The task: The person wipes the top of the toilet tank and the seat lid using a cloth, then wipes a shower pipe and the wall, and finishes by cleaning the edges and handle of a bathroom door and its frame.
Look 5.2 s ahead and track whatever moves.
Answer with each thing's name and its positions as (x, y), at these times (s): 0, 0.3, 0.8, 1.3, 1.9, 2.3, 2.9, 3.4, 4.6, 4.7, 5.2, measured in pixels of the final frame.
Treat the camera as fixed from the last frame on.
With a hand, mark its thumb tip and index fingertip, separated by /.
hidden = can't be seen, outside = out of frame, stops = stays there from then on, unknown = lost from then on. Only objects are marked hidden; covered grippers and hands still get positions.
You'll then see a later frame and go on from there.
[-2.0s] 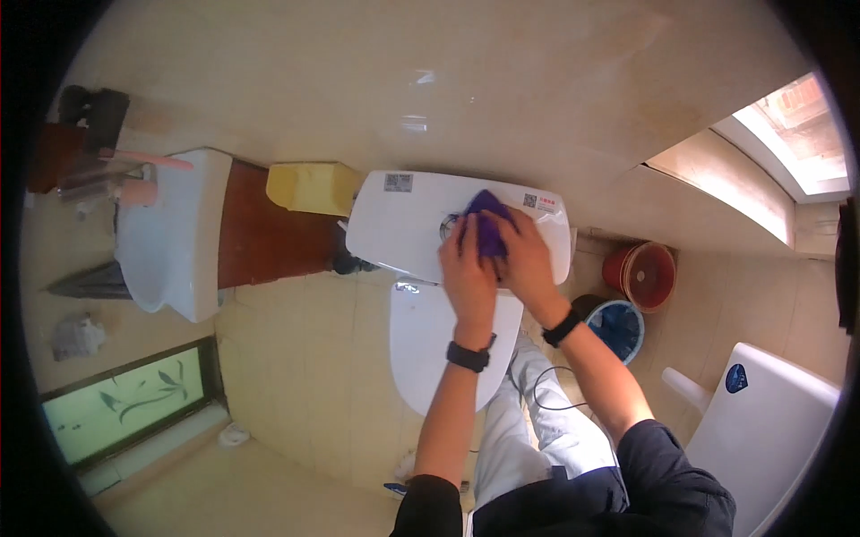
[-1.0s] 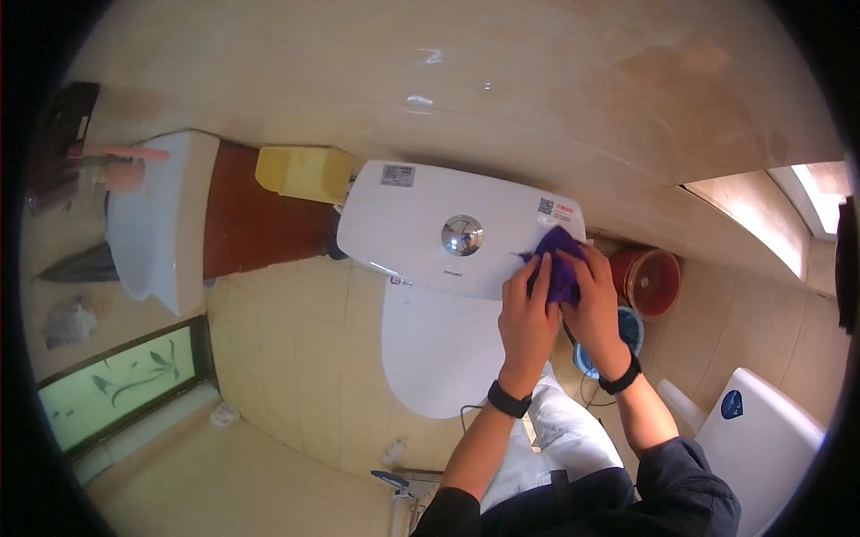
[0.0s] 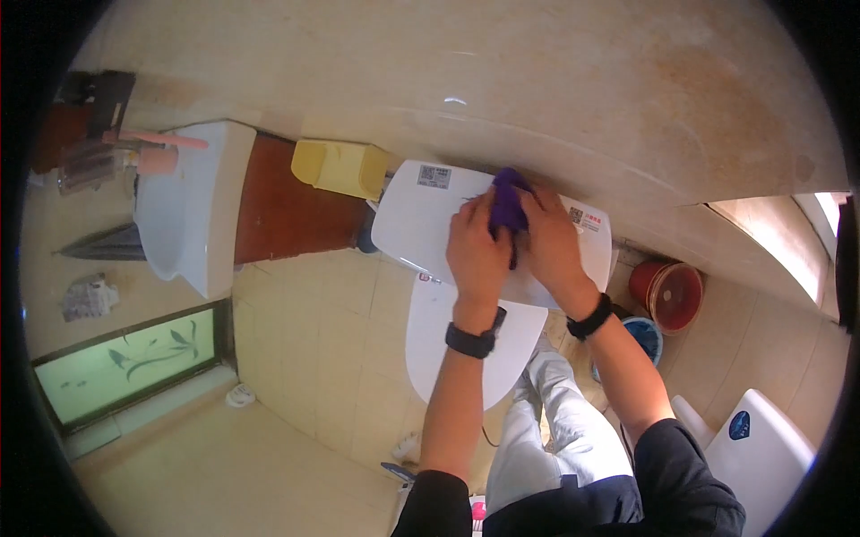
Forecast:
purple cloth: (508, 205) (587, 259) (503, 358) (444, 384) (514, 353) (466, 379) (518, 330) (471, 363) (435, 287) (427, 292) (436, 377)
left hand: (497, 227)/(491, 194) (573, 287)/(573, 245) (494, 376)/(493, 350) (446, 404)/(436, 383) (507, 370)/(507, 346) (462, 395)/(460, 373) (501, 344)/(514, 322) (459, 375)/(463, 359) (422, 294)/(429, 274) (414, 302)/(419, 282) (425, 388)/(429, 372)
right hand: (524, 227)/(517, 190) (593, 289)/(595, 249) (513, 380)/(508, 352) (452, 394)/(442, 380) (521, 366)/(515, 345) (475, 386)/(466, 370) (524, 348)/(524, 325) (483, 368)/(480, 357) (438, 303)/(440, 284) (434, 308)/(433, 289) (445, 385)/(441, 371)

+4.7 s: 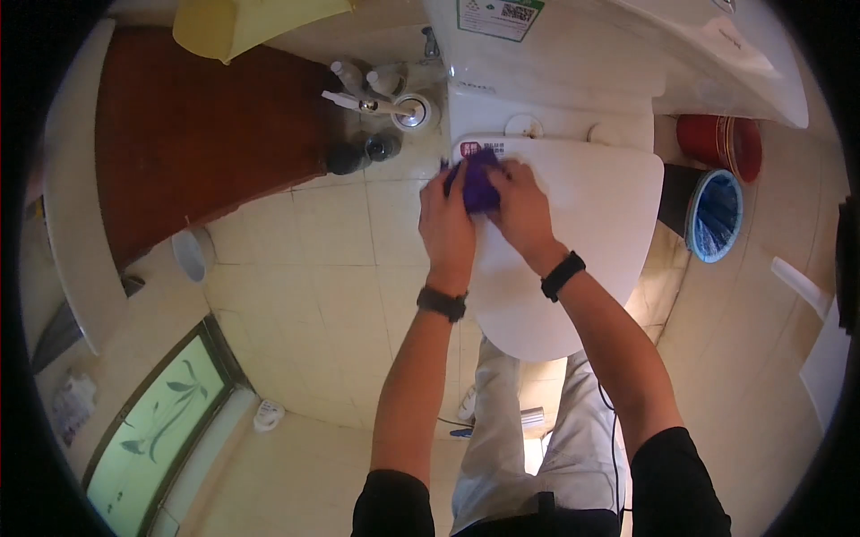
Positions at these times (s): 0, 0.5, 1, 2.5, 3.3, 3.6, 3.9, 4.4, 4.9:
purple cloth: (477, 181) (520, 317) (596, 294) (541, 364) (505, 316) (527, 370) (579, 342) outside (439, 41)
left hand: (459, 206)/(459, 166) (507, 341)/(508, 314) (576, 308)/(598, 278) (524, 374)/(536, 355) (486, 324)/(491, 310) (511, 374)/(522, 361) (541, 364)/(586, 327) unknown
right hand: (495, 206)/(488, 172) (538, 324)/(528, 306) (594, 314)/(607, 282) (553, 369)/(553, 359) (521, 323)/(517, 307) (527, 383)/(534, 363) (576, 370)/(600, 325) (681, 99)/outside (454, 118)/(461, 4)

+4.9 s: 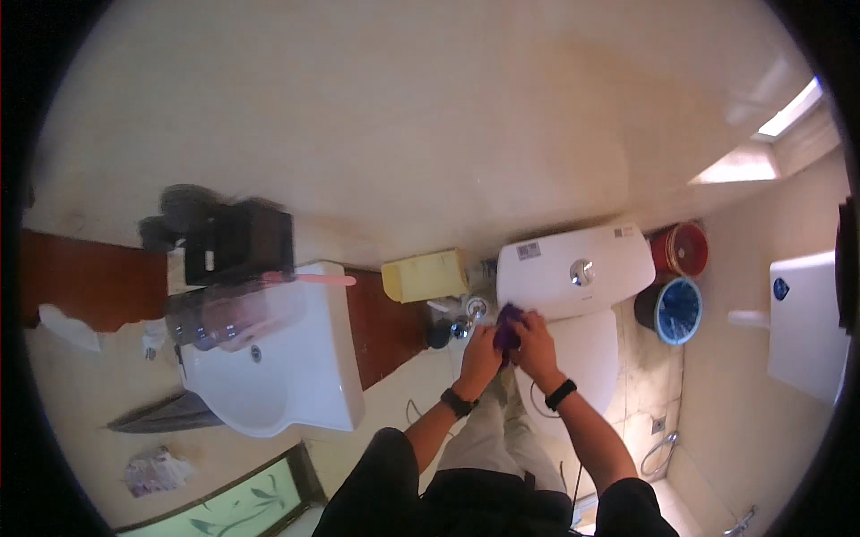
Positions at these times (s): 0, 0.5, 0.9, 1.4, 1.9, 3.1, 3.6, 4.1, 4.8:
purple cloth: (508, 329) (486, 279) (376, 70) (416, 172) (512, 46) (436, 194) (650, 102) (461, 182) (385, 159)
left hand: (497, 346)/(498, 326) (463, 320)/(477, 281) (371, 149)/(328, 60) (406, 223)/(397, 168) (489, 118)/(512, 16) (423, 237)/(426, 190) (611, 143)/(668, 100) (440, 222)/(457, 179) (380, 187)/(370, 152)
right hand: (513, 348)/(512, 320) (500, 314)/(497, 262) (421, 117)/(370, 32) (433, 182)/(433, 142) (533, 55)/(540, 2) (462, 207)/(441, 177) (644, 104)/(674, 76) (467, 192)/(476, 157) (405, 173)/(385, 137)

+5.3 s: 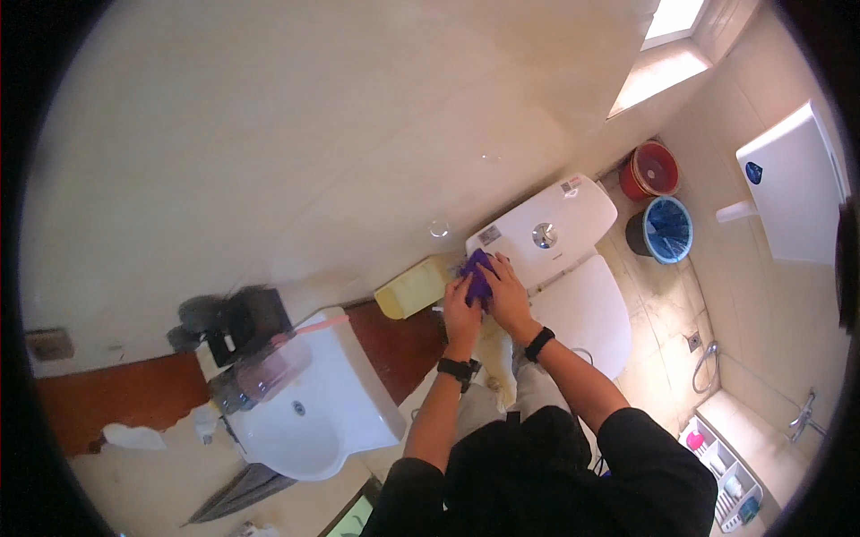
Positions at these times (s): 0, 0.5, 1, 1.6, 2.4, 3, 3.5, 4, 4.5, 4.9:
purple cloth: (477, 278) (511, 242) (532, 264) (550, 363) (572, 366) (612, 346) (574, 355) (609, 338) (578, 383) (620, 372)
left hand: (474, 300)/(470, 275) (510, 260)/(504, 235) (528, 289)/(525, 263) (541, 375)/(545, 357) (571, 381)/(568, 365) (607, 360)/(607, 343) (570, 369)/(569, 353) (603, 352)/(606, 334) (575, 398)/(574, 384) (612, 381)/(613, 372)
right hand: (491, 291)/(483, 265) (524, 250)/(517, 227) (537, 284)/(536, 254) (557, 374)/(555, 351) (580, 371)/(573, 358) (617, 355)/(613, 337) (584, 357)/(576, 344) (617, 346)/(611, 328) (587, 388)/(579, 377) (627, 377)/(623, 365)

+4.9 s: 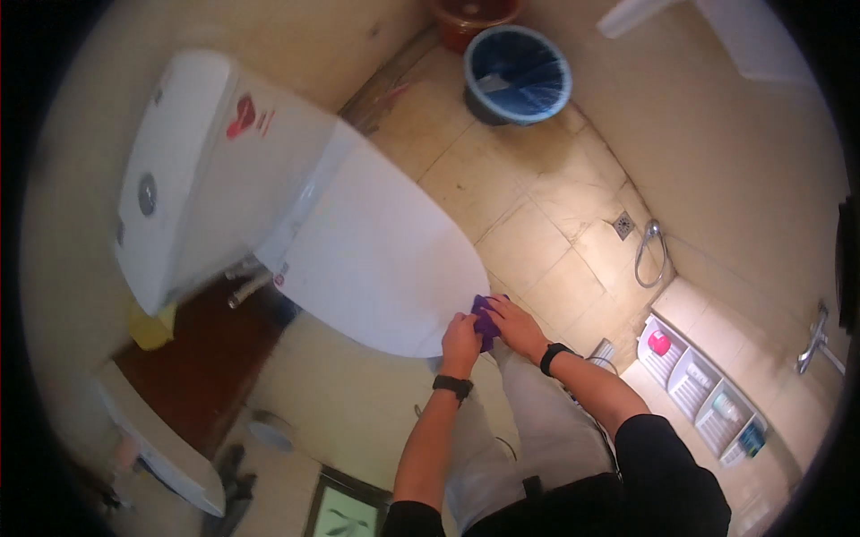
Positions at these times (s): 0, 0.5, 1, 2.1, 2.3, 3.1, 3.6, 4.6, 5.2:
purple cloth: (486, 321) (543, 399) (758, 345) hidden hidden hidden hidden hidden hidden
left hand: (477, 337)/(476, 322) (528, 411)/(534, 382) (733, 359)/(759, 324) unknown
right hand: (502, 327)/(487, 310) (557, 407)/(555, 382) (749, 367)/(780, 340) unknown

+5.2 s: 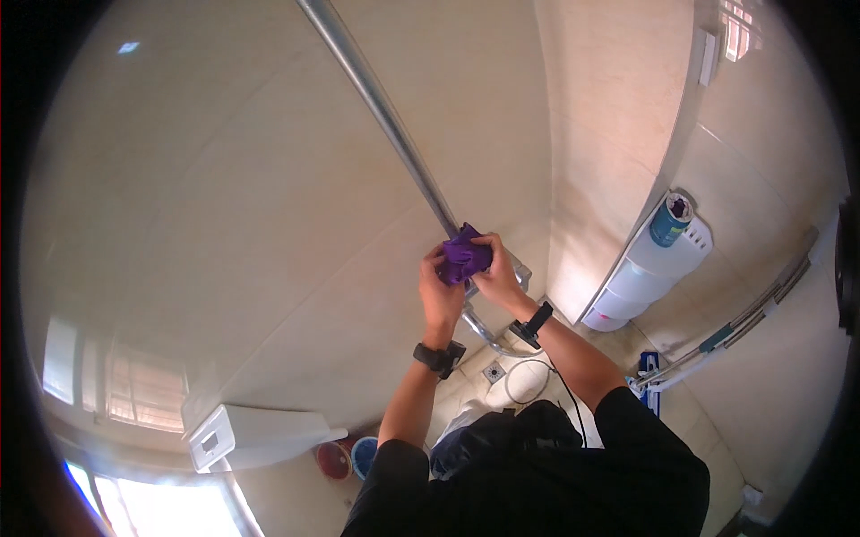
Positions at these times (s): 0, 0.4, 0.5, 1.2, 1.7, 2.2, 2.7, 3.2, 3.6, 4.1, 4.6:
purple cloth: (462, 255) (418, 176) (427, 179) (475, 271) (609, 339) (749, 420) hidden hidden hidden hidden hidden
left hand: (457, 268)/(446, 255) (419, 200)/(397, 179) (422, 204)/(402, 181) (463, 288)/(461, 269) (585, 350)/(601, 328) (729, 423)/(751, 410) unknown
right hand: (478, 267)/(478, 240) (437, 197)/(437, 154) (441, 200)/(439, 160) (481, 285)/(485, 261) (605, 360)/(623, 328) (738, 435)/(762, 413) unknown

